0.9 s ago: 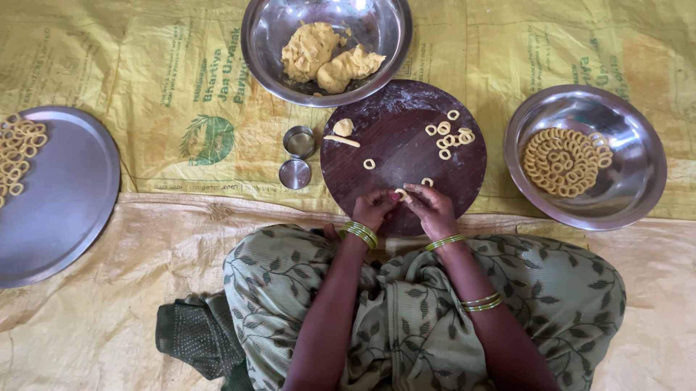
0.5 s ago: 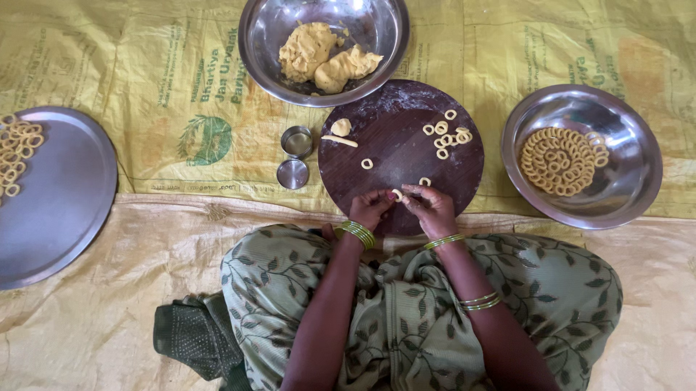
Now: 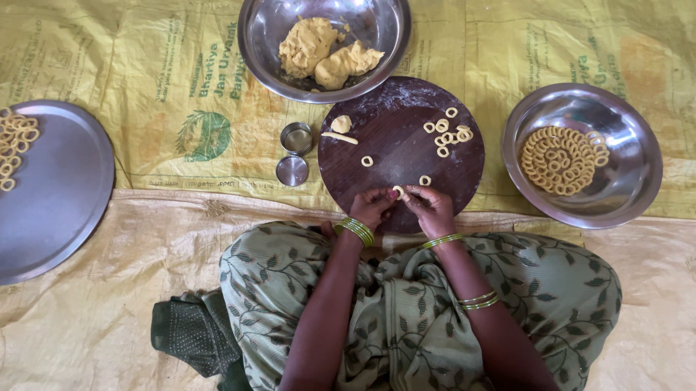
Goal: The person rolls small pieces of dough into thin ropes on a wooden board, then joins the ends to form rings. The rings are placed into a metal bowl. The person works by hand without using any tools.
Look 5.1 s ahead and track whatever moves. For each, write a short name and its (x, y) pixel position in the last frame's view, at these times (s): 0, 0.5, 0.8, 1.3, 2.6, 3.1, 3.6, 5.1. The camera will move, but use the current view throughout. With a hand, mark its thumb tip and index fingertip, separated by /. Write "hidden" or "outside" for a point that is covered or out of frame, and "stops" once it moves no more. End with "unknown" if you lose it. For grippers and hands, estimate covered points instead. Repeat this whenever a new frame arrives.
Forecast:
small dough ring: (398, 192) (403, 193) (403, 195) (401, 195) (405, 201) (405, 197) (379, 197) (458, 146)
left hand: (395, 194)/(397, 195) (395, 195)/(397, 190) (396, 198)/(394, 183) (395, 198)/(389, 180) (398, 202)/(380, 176) (394, 201)/(377, 176) (373, 178)/(391, 183) (374, 174)/(382, 176)
right hand: (406, 198)/(405, 187) (412, 196)/(412, 186) (411, 196)/(409, 187) (410, 194)/(406, 187) (408, 199)/(404, 188) (408, 196)/(405, 186) (416, 192)/(416, 181) (486, 148)/(478, 144)

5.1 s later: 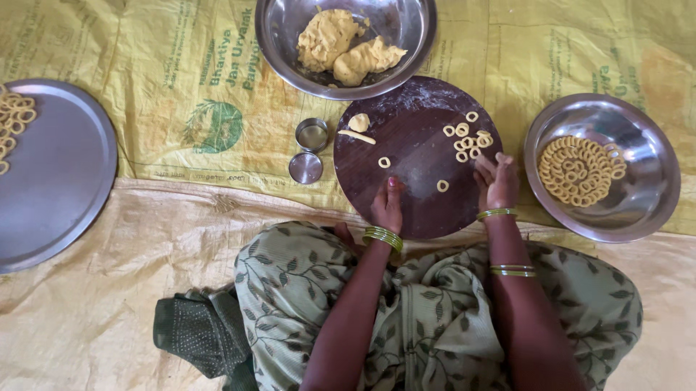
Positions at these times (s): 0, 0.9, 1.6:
small dough ring: (443, 186) (484, 157) (480, 160)
left hand: (391, 180)/(397, 181) (386, 185)/(392, 186) (350, 181)/(371, 176)
right hand: (504, 158)/(494, 154) (492, 154)/(496, 149) (393, 161)/(391, 151)

